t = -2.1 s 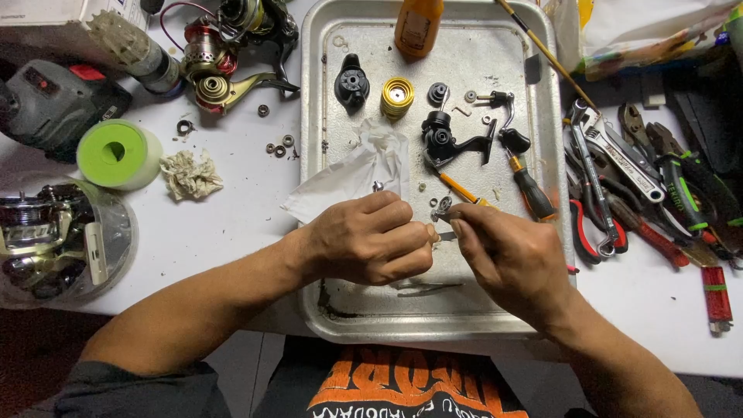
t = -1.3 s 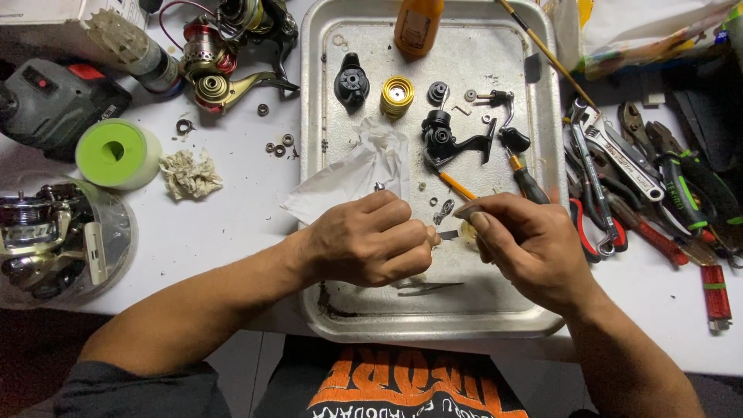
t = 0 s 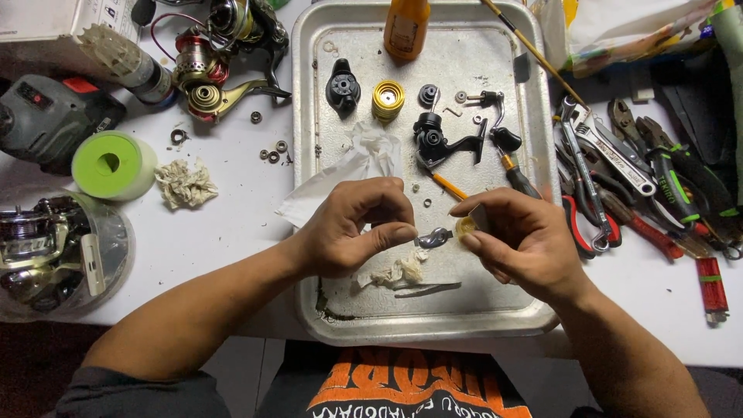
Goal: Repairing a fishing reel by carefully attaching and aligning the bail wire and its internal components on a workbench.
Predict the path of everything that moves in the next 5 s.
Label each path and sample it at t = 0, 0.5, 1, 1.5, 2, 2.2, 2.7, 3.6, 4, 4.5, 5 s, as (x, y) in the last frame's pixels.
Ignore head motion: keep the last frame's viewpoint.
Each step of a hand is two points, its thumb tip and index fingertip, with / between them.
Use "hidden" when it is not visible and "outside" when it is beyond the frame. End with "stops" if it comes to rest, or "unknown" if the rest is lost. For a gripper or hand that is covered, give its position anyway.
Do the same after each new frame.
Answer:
curved silver bail wire: (414, 238) (412, 234) (420, 241) (422, 242) (411, 240) (415, 228) (371, 177) (348, 181) (368, 195) (369, 202) (375, 231)
small twisted soiled tissue: (396, 273) (396, 273) (396, 273) (396, 273) (396, 273) (396, 273) (396, 273) (379, 280) (399, 249) (422, 206) (422, 218)
long gray cutter blade: (478, 217) (476, 237) (479, 232) (463, 220) (491, 205) (509, 222) (491, 218) (462, 232) (449, 239) (461, 200) (448, 217)
left hand: (416, 231)/(415, 231) (413, 222)/(412, 225) (419, 237)/(414, 236) (427, 270)/(413, 275) (424, 254)/(415, 223) (383, 190)/(373, 192) (362, 145)/(386, 168) (400, 186)/(405, 199) (414, 200)/(409, 225) (411, 199)/(389, 201) (420, 226)/(429, 218)
right hand: (466, 238)/(455, 213) (451, 251)/(443, 217) (458, 249)/(451, 209) (447, 240)/(442, 230) (470, 220)/(466, 205) (479, 210)/(478, 195) (473, 202)/(466, 181) (415, 279)/(440, 276) (433, 249)/(462, 247) (447, 201)/(483, 216) (433, 221)/(464, 223)

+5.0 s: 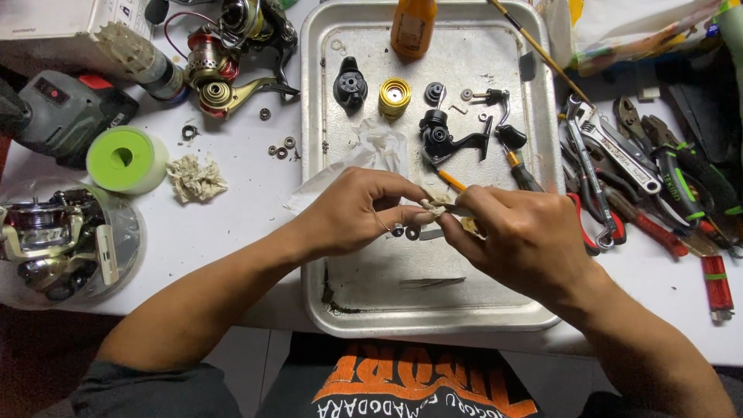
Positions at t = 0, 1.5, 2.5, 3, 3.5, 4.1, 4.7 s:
curved silver bail wire: (384, 223) (357, 215) (363, 228) (366, 263) (404, 183) (417, 183) (419, 191)
small twisted soiled tissue: (433, 207) (410, 196) (404, 194) (415, 196) (423, 197) (429, 222) (439, 202)
long gray cutter blade: (456, 209) (416, 271) stops
left hand: (429, 218)/(438, 211) (422, 205)/(418, 209) (405, 200)/(411, 179) (415, 241)/(426, 223) (396, 209)/(436, 145) (410, 181)/(410, 179) (415, 193)/(406, 203)
right hand: (441, 214)/(472, 216) (447, 230)/(450, 214) (418, 201)/(415, 194) (412, 229)/(413, 231) (446, 195)/(448, 195) (434, 208)/(444, 207) (458, 202)/(451, 193)

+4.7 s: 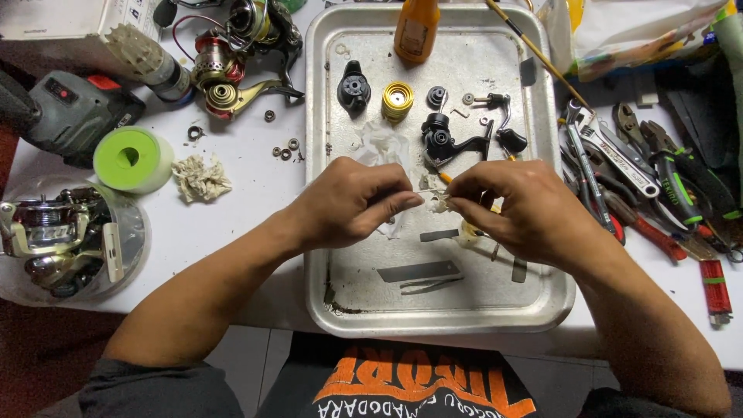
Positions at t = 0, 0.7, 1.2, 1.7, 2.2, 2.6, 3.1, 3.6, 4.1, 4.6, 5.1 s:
curved silver bail wire: (420, 192) (423, 201) (422, 196) (425, 202) (421, 200) (422, 206) (418, 185) (408, 180) (410, 168) (407, 160) (406, 160)
small twisted soiled tissue: (440, 201) (432, 235) (429, 187) (431, 177) (431, 230) (431, 203) (464, 159) (460, 182) (445, 176) (439, 172) (450, 175)
left hand: (416, 193)/(408, 204) (418, 193)/(413, 196) (418, 195)/(409, 201) (424, 208)/(413, 212) (416, 194)/(405, 194) (421, 208)/(408, 208) (409, 195)/(404, 204) (397, 185)/(390, 202) (402, 177)/(394, 196) (398, 167)/(391, 188) (399, 168)/(390, 188)
right hand: (459, 204)/(452, 194) (446, 236)/(443, 230) (448, 197)/(446, 183) (455, 188)/(443, 180) (442, 234)/(443, 229) (447, 217)/(451, 206) (492, 170)/(493, 158) (483, 191)/(469, 171) (450, 186)/(457, 174) (446, 181)/(452, 168) (453, 189)/(465, 182)

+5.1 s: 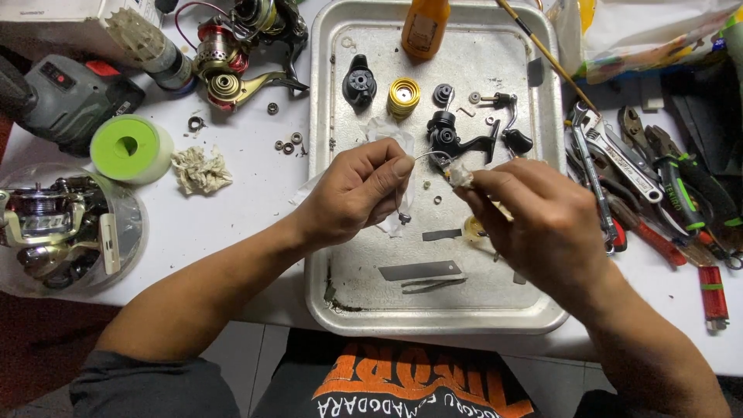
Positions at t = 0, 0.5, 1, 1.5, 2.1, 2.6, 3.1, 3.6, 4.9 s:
curved silver bail wire: (416, 159) (421, 209) (435, 257) (430, 236) (435, 216) (427, 222) (429, 229) (433, 218) (445, 222)
small twisted soiled tissue: (459, 175) (513, 157) (467, 207) (471, 205) (481, 203) (476, 207) (472, 209) (467, 217) (506, 183)
left hand: (408, 167)/(397, 187) (411, 225)/(403, 224) (424, 267)/(408, 254) (414, 247)/(401, 239) (412, 217)/(412, 217) (429, 234)/(421, 212) (428, 236)/(409, 226) (430, 225)/(415, 225) (435, 229)/(437, 223)
right hand: (462, 190)/(474, 184) (519, 161)/(507, 146) (496, 217)/(476, 208) (492, 223)/(472, 205) (483, 230)/(478, 210) (459, 232)/(471, 202) (460, 240)/(472, 214) (456, 240)/(467, 218) (531, 203)/(507, 183)

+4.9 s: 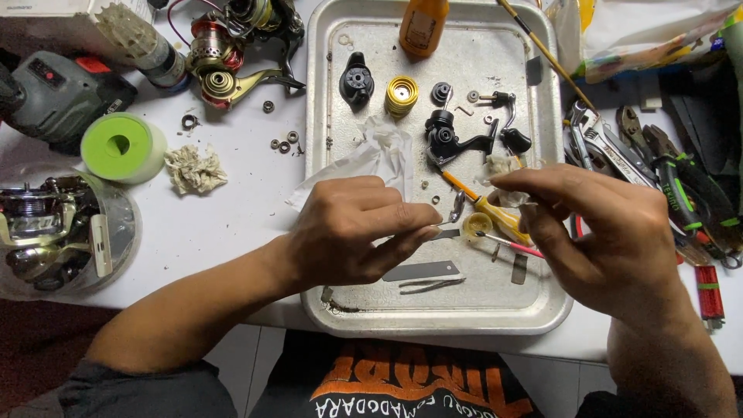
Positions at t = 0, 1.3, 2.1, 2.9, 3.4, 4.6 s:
curved silver bail wire: (442, 223) (427, 240) (415, 203) (406, 163) (415, 189) (412, 167)
small twisted soiled tissue: (504, 183) (491, 187) (491, 180) (465, 185) (455, 195) (451, 178)
left hand: (432, 230)/(434, 224) (417, 246)/(428, 247) (403, 208)/(418, 223) (397, 178)/(415, 193) (412, 195)/(437, 211) (402, 170)/(424, 192)
right hand: (529, 203)/(504, 184) (510, 186)/(509, 179) (494, 189)/(511, 173) (481, 200)/(498, 180) (456, 205)/(465, 194) (457, 190)/(460, 179)

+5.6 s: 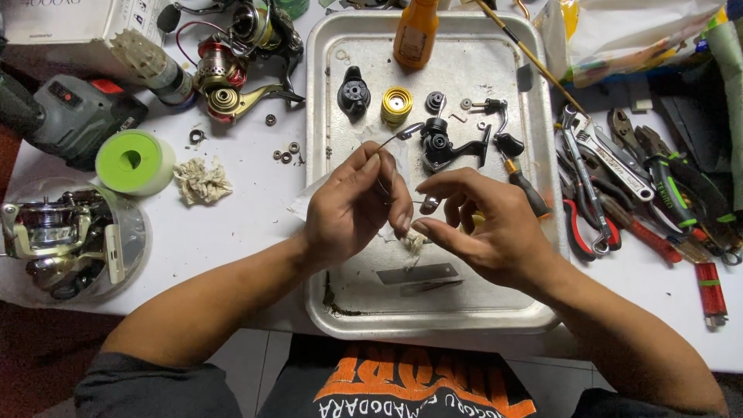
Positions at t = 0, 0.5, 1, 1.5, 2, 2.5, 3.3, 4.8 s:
curved silver bail wire: (377, 163) (389, 174) (424, 240) (404, 198) (405, 196) (414, 195) (434, 216) (453, 203)
left hand: (377, 161)/(389, 179) (389, 175)/(413, 186) (430, 259)/(445, 256) (412, 213)/(429, 214) (415, 211)/(424, 194) (419, 211)/(422, 208) (416, 230)/(417, 233) (428, 237)/(434, 226)
right hand: (418, 224)/(421, 191) (454, 203)/(450, 189) (442, 207)/(435, 181) (439, 205)/(431, 179) (428, 219)/(430, 207) (427, 225)/(424, 213) (442, 235)/(438, 241) (479, 207)/(460, 196)

